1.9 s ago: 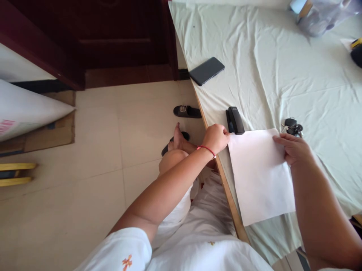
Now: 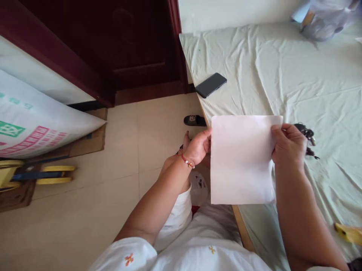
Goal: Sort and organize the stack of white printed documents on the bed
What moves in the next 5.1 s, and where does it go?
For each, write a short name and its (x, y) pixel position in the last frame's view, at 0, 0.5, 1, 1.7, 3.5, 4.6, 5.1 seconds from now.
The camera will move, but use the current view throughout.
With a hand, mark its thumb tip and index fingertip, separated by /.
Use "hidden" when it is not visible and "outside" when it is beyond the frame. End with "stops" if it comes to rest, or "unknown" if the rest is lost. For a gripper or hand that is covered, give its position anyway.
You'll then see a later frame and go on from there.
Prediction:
stack of white printed documents: (243, 160) (234, 151) (241, 148) (240, 148) (238, 155) (245, 153) (241, 152)
left hand: (215, 128)/(223, 133) (217, 137)/(214, 136) (211, 131)/(210, 134) (212, 130)/(212, 127) (209, 126)/(209, 126) (205, 121)/(206, 127) unknown
right hand: (270, 127)/(273, 127) (256, 140)/(258, 135) unknown

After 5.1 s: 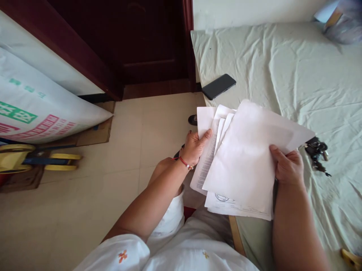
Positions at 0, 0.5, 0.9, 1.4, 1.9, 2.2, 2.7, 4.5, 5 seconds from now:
stack of white printed documents: (244, 160) (248, 160) (250, 158) (257, 157) (257, 167) (249, 158) (251, 156) (255, 164) (255, 168)
right hand: (269, 145)/(272, 143) (273, 147)/(277, 144) (276, 146)/(281, 143) (301, 144)/(301, 140) unknown

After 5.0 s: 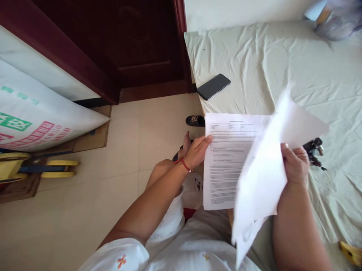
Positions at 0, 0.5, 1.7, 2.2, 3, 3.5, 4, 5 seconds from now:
stack of white printed documents: (252, 166) (246, 154) (251, 155) (242, 165) (240, 161) (239, 161) (238, 162) (245, 186)
left hand: (213, 135)/(219, 143) (212, 137)/(207, 150) (213, 136)/(210, 150) (212, 136)/(219, 144) (212, 135)/(209, 151) (212, 137)/(206, 151) (214, 138)/(204, 150) unknown
right hand: (277, 144)/(279, 144) (273, 142)/(276, 138) (293, 139)/(292, 137) unknown

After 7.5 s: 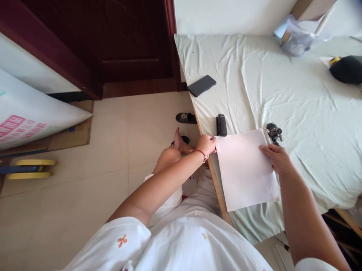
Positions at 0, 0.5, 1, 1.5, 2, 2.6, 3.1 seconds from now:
stack of white printed documents: (247, 169) (248, 168) (245, 176) (243, 177) (250, 175) (252, 177) (245, 173)
partly eaten yellow apple: (308, 207) (308, 207) (308, 207) (308, 207) (308, 207) (305, 207) (258, 204)
left hand: (219, 139)/(218, 143) (217, 140)/(229, 137) (209, 145)/(218, 133) (223, 183)/(226, 175) (236, 173)/(240, 168) (239, 183)/(245, 175) (249, 227)/(246, 191)
right hand: (258, 147)/(260, 149) (259, 146)/(261, 148) (256, 153)/(257, 155) (255, 153)/(260, 148) (319, 191)/(353, 189) (288, 201)/(306, 194) (256, 218)/(255, 186)

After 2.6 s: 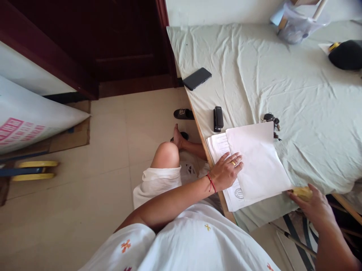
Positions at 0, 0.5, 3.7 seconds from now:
stack of white printed documents: (249, 166) (242, 162) hidden
partly eaten yellow apple: (302, 193) (255, 191) (186, 211)
left hand: (237, 173)/(243, 165) (246, 211)/(244, 179) (171, 224)/(196, 192)
right hand: (286, 189)/(303, 182) (253, 204)/(253, 175) unknown

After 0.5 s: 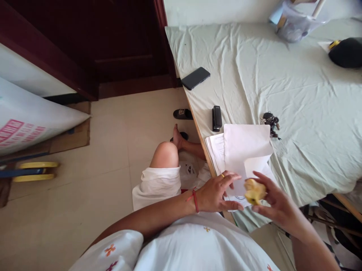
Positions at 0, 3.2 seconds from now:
partly eaten yellow apple: (255, 191) (184, 210)
left hand: (246, 212)/(243, 179) (166, 224)/(193, 191)

